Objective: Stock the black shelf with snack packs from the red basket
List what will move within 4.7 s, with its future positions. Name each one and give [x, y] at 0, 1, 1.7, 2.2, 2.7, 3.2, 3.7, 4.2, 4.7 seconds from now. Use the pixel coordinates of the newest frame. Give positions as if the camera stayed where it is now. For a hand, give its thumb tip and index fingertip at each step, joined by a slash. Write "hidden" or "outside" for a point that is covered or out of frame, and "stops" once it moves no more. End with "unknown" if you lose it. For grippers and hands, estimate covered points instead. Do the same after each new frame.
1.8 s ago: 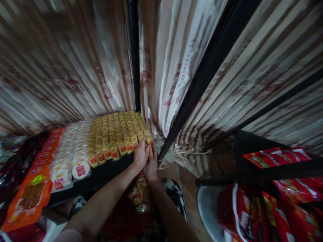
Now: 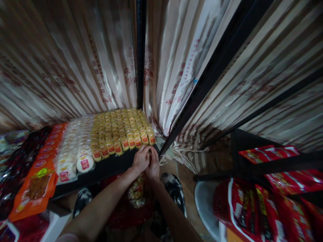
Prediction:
yellow snack pack with red label: hidden hidden hidden [139, 178] [143, 152] [144, 142] stops

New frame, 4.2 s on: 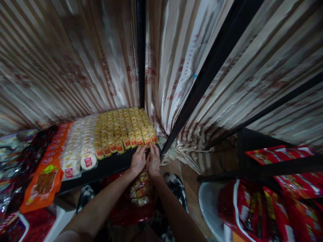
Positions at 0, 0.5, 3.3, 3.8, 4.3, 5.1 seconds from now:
yellow snack pack with red label: hidden hidden hidden hidden [136, 178] [133, 151]
right hand: [150, 154]/[150, 142] [153, 152]/[152, 140] [142, 182]/[139, 178] [137, 189]/[134, 182] [135, 184]/[134, 179] [137, 158]/[139, 150]

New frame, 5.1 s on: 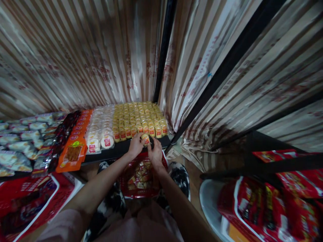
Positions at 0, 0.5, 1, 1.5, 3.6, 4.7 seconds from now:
yellow snack pack with red label: [145, 139] [146, 132] stops
left hand: [144, 140]/[145, 134] [145, 134]/[145, 129] [145, 136]/[145, 133] [145, 135]/[145, 132] [143, 170]/[144, 168] [137, 137]/[138, 130]
right hand: [150, 143]/[152, 138] [150, 143]/[148, 135] [151, 143]/[148, 135] [150, 142]/[148, 135] [147, 171]/[145, 168] [146, 141]/[144, 135]

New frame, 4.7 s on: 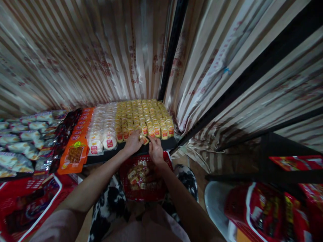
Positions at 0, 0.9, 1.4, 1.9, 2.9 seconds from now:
left hand: [142, 139]/[142, 131] [144, 135]/[144, 127] [146, 142]/[147, 139] [145, 142]/[147, 136] [147, 177]/[152, 172]
right hand: [151, 143]/[148, 136] [152, 145]/[150, 136] [153, 145]/[150, 137] [153, 144]/[152, 136] [153, 171]/[149, 167]

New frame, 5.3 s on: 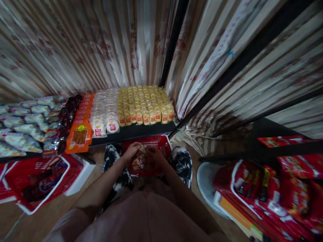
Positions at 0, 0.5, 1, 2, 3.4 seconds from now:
yellow snack pack with red label: [143, 149] [142, 144] [142, 144] [137, 137] [135, 120]
left hand: [142, 146]/[142, 146] [139, 143]/[140, 142] [137, 141]/[140, 149] [133, 138]/[133, 133] [133, 126]/[135, 123]
right hand: [146, 150]/[145, 150] [150, 144]/[148, 140] [147, 143]/[146, 140] [142, 138]/[141, 144] [138, 130]/[136, 123]

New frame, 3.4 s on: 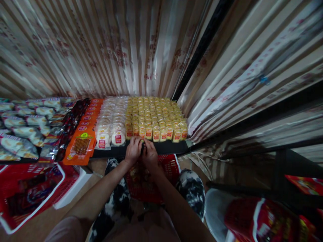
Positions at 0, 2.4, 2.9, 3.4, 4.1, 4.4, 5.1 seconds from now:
yellow snack pack with red label: hidden hidden hidden hidden [148, 150] [147, 142] [147, 136]
left hand: [140, 142]/[142, 138] [155, 175]/[154, 173] unknown

